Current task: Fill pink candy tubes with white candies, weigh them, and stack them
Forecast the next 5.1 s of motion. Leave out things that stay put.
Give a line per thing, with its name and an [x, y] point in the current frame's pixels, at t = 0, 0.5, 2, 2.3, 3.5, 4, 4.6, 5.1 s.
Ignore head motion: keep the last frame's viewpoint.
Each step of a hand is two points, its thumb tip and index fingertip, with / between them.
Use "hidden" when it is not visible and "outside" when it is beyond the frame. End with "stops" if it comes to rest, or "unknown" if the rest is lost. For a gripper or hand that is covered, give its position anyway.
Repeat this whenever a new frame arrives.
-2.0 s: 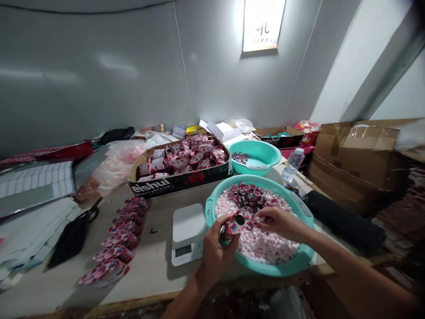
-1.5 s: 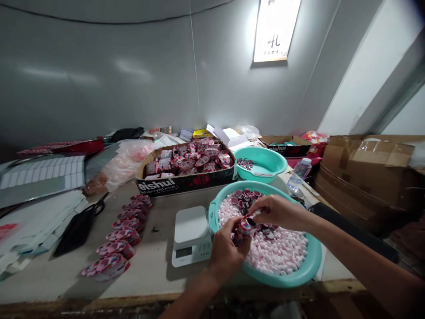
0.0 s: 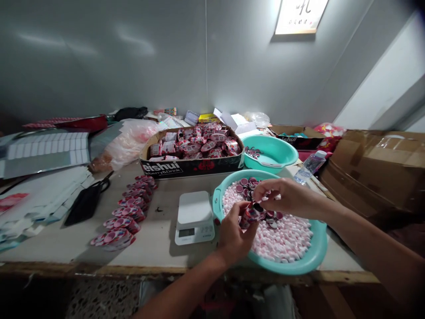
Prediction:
right hand: [264, 202]/[260, 204] [270, 201]/[264, 194] [257, 215]/[254, 197] [260, 213]/[257, 200] [268, 223]/[269, 227] [261, 202]/[259, 202] [255, 207]/[253, 207] [254, 199]/[254, 202]

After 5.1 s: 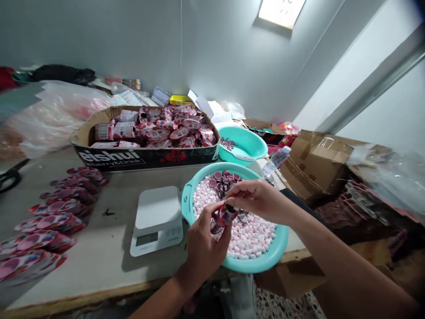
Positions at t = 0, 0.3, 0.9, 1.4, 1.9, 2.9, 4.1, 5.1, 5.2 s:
left hand: [227, 223]/[223, 205] [226, 226]/[222, 207] [223, 232]/[227, 209] [228, 230]/[227, 210] [229, 231]/[230, 210] [232, 232]/[230, 212] [234, 233]/[231, 213] [229, 231]/[229, 210] [230, 229]/[229, 209]
right hand: [230, 202]/[229, 205] [238, 198]/[234, 201] [237, 241]/[232, 237] [241, 240]/[236, 245] [246, 218]/[246, 216] [244, 235]/[249, 238] [240, 212]/[238, 210] [239, 241]/[241, 237] [230, 246]/[231, 233]

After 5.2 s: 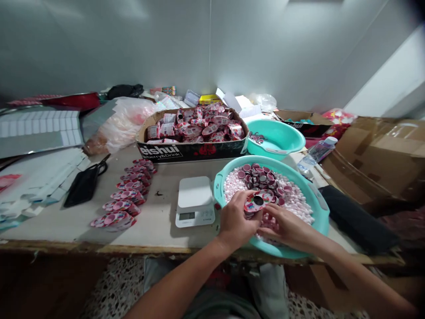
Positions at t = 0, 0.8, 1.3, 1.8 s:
right hand: [259, 228]/[260, 219] [281, 204]/[276, 202] [267, 202]/[260, 200] [272, 196]/[267, 197]

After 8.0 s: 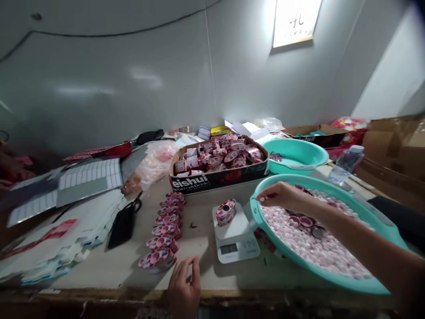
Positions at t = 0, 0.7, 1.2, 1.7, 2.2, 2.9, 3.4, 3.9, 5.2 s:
right hand: [261, 203]/[257, 202] [225, 208]/[222, 208] [228, 210]/[223, 209] [229, 209]/[223, 207] [224, 212]/[221, 210] [225, 205]/[224, 207] [280, 221]/[281, 224] [290, 230]/[290, 234] [229, 205]/[229, 205]

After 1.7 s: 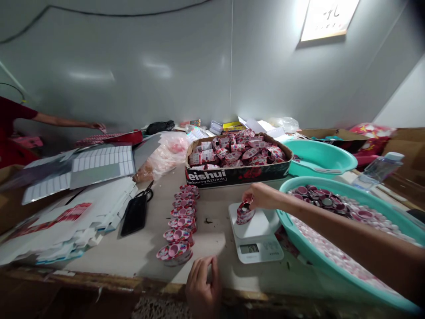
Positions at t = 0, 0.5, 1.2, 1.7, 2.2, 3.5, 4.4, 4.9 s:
right hand: [252, 207]/[244, 204] [248, 210]/[243, 207] [249, 202]/[248, 204] [311, 225]/[312, 228] [323, 235]/[323, 240] [252, 203]/[252, 202] [280, 191]/[278, 192] [308, 202]/[305, 206]

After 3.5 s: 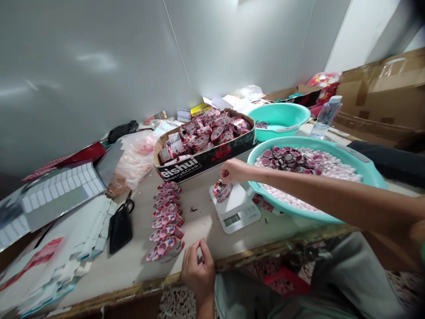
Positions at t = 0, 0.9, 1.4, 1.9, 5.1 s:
pink candy tube: [222, 191] [222, 191] [222, 191] [222, 191] [277, 233]
left hand: [203, 244]/[204, 243] [204, 242]/[204, 241] [204, 241]/[204, 240] [206, 233]/[203, 230] [289, 243]/[274, 232]
right hand: [224, 182]/[224, 181] [244, 163]/[243, 165] [268, 165]/[267, 169] [305, 186]/[294, 189] [322, 185]/[318, 178]

